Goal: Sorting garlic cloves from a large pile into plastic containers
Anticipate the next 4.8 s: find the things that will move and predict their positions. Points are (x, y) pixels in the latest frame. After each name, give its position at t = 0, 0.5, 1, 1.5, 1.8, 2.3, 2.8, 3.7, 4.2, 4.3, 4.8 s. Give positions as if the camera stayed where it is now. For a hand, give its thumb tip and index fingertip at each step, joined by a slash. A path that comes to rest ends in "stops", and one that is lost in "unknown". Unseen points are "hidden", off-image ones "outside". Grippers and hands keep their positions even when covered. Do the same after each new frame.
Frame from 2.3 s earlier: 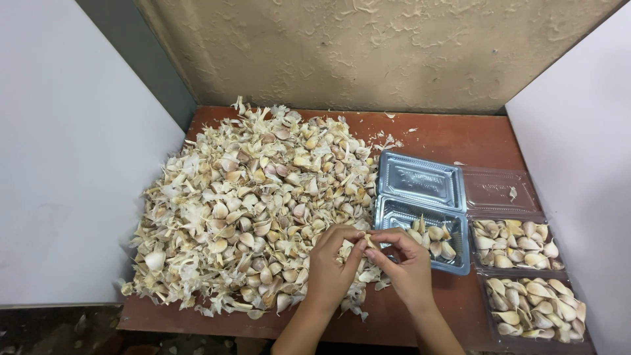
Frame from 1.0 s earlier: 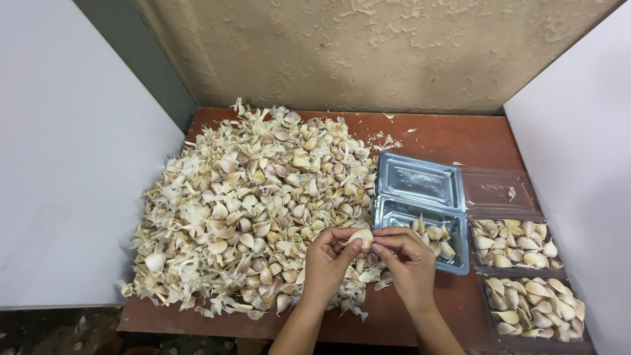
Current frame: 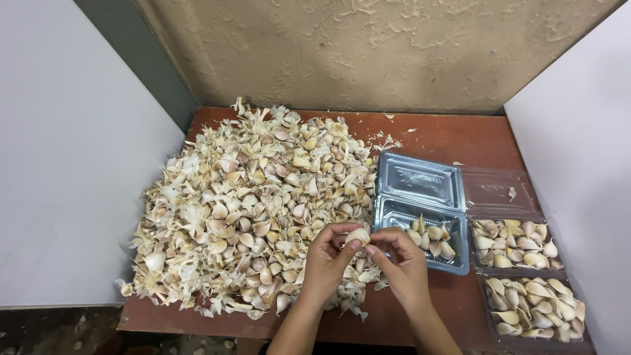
large pale garlic clove: (358, 237) (361, 241) (362, 243) (354, 237) (349, 232) (371, 241) (410, 218) (411, 224) stops
left hand: (362, 244)/(358, 229) (363, 248)/(362, 235) (362, 247)/(366, 233) (354, 242)/(356, 228) (350, 240)/(343, 226) (361, 247)/(359, 240) (337, 236)/(341, 235) (327, 238)/(328, 219) stops
right hand: (368, 249)/(370, 240) (368, 254)/(373, 250) (365, 257)/(371, 244) (366, 255)/(366, 256) (356, 255)/(367, 257) (375, 247)/(370, 233) (412, 225)/(418, 219) (343, 209)/(339, 180) (334, 219)/(331, 191) (338, 217)/(332, 189) (350, 208)/(336, 204)

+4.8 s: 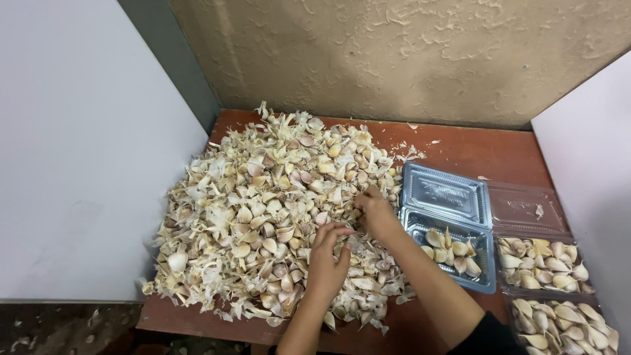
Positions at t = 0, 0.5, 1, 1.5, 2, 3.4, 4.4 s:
few pinkish garlic cloves: hidden (366, 229) (375, 242) (390, 242) (392, 249) (418, 244) (399, 243)
left hand: (350, 245)/(353, 232) (367, 248)/(352, 218) (369, 253)/(366, 238) (344, 242)/(356, 235) (375, 260)/(375, 256) (394, 256)/(393, 243) (369, 242)/(373, 235)
right hand: (372, 219)/(358, 214) (373, 218)/(361, 216) (372, 260)/(365, 227) (389, 250)/(380, 228) (390, 262)/(380, 240) (425, 238)/(418, 226) (407, 241)/(394, 228)

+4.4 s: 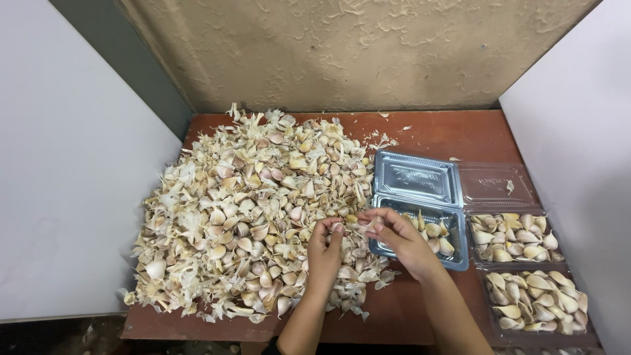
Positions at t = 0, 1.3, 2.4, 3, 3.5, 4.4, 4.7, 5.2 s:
few pinkish garlic cloves: (369, 227) (360, 240) (353, 233) (379, 235) (392, 212) (386, 213) (394, 213) (392, 217)
left hand: (339, 229)/(343, 221) (356, 235)/(354, 243) (354, 239)/(358, 227) (359, 242)/(361, 232) (357, 248)/(362, 239) (355, 246)/(360, 236) stops
right hand: (375, 224)/(363, 213) (365, 241)/(373, 240) (399, 223)/(396, 218) (380, 231)/(379, 224) (404, 221)/(400, 206) (392, 219)/(391, 209) (400, 217)/(400, 204) (388, 219)/(388, 205)

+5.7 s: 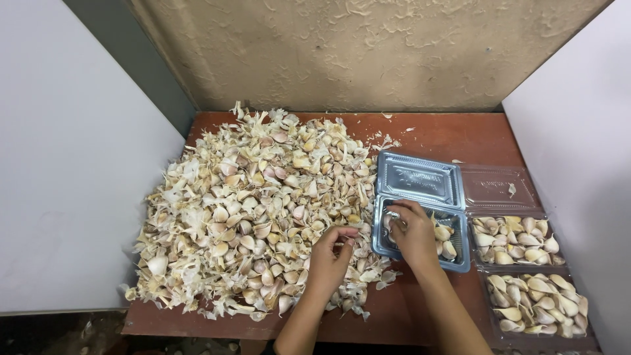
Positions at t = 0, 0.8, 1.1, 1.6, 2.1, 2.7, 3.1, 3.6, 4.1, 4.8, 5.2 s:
few small garlic cloves: hidden hidden hidden hidden (347, 200) (362, 216) (361, 221) (359, 223) (378, 219) (446, 226) (446, 227)
left hand: (351, 243)/(357, 233) (319, 243)/(316, 215) (319, 243)/(315, 214) (324, 239)/(318, 213) (327, 240)/(322, 213) (365, 230)/(362, 209) (366, 234)/(359, 221) (357, 227)/(360, 219) (348, 231)/(352, 219) (390, 227)/(392, 219) (393, 226)/(398, 217)
right hand: (393, 222)/(387, 208) (340, 221)/(331, 203) (329, 223)/(333, 206) (333, 227)/(334, 204) (339, 212)/(337, 199) (360, 221)/(356, 206) (353, 228)/(349, 210) (365, 225)/(357, 211) (374, 219)/(365, 211) (436, 224)/(430, 219) (434, 225)/(430, 222)

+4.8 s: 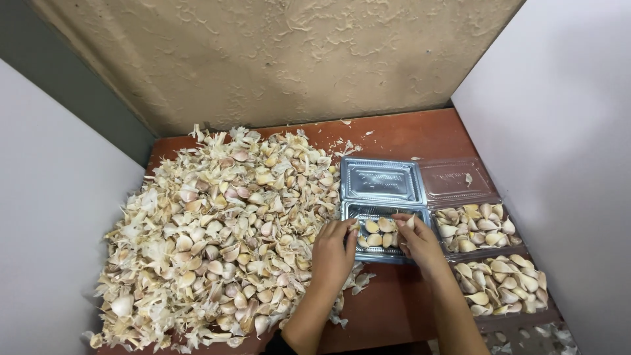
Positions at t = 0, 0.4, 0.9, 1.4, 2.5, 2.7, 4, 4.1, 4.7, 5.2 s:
few small garlic cloves: (410, 223) (410, 223) (399, 222) (373, 234) (361, 236) hidden hidden hidden hidden hidden
few tan garlic cloves: hidden hidden hidden hidden hidden hidden hidden hidden (289, 216) (324, 225)
left hand: (355, 231)/(356, 223) (358, 230)/(362, 221) (358, 229)/(365, 218) (370, 251)/(370, 232) (320, 251)/(319, 239) (303, 256)/(300, 238) (299, 251)/(292, 237) (299, 251)/(293, 237) (303, 251)/(297, 240) (300, 250)/(299, 240)
right hand: (401, 222)/(394, 218) (398, 223)/(395, 221) (395, 236)/(393, 215) (376, 243)/(371, 223) (374, 251)/(368, 239) (361, 240)/(354, 231) (278, 230)/(282, 216) (277, 230)/(282, 214) (286, 223)/(288, 225) (328, 206)/(310, 213)

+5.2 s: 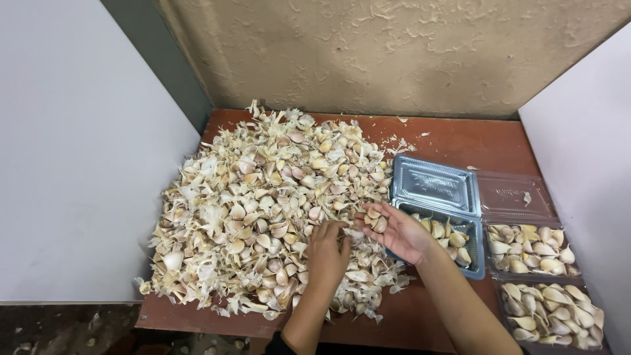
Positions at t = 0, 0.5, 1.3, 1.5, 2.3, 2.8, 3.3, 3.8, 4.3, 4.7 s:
few tan garlic cloves: (376, 220) (370, 230) (448, 234) (449, 235) (425, 224) (429, 222) (424, 230) (431, 233) (411, 245) (418, 247)
left hand: (347, 241)/(348, 230) (370, 236)/(365, 225) (391, 249)/(395, 245) (393, 253)/(399, 243) (397, 257)/(403, 244) (396, 258)/(401, 245) (395, 259)/(401, 246) (396, 260)/(401, 246) stops
right hand: (383, 201)/(362, 205) (380, 230)/(365, 217) (434, 231)/(431, 222) (438, 232)/(434, 227) (417, 223)/(417, 219) (423, 220)/(421, 218) (420, 232)/(416, 227) (422, 242)/(425, 224) (415, 248)/(411, 234) (421, 251)/(420, 232)

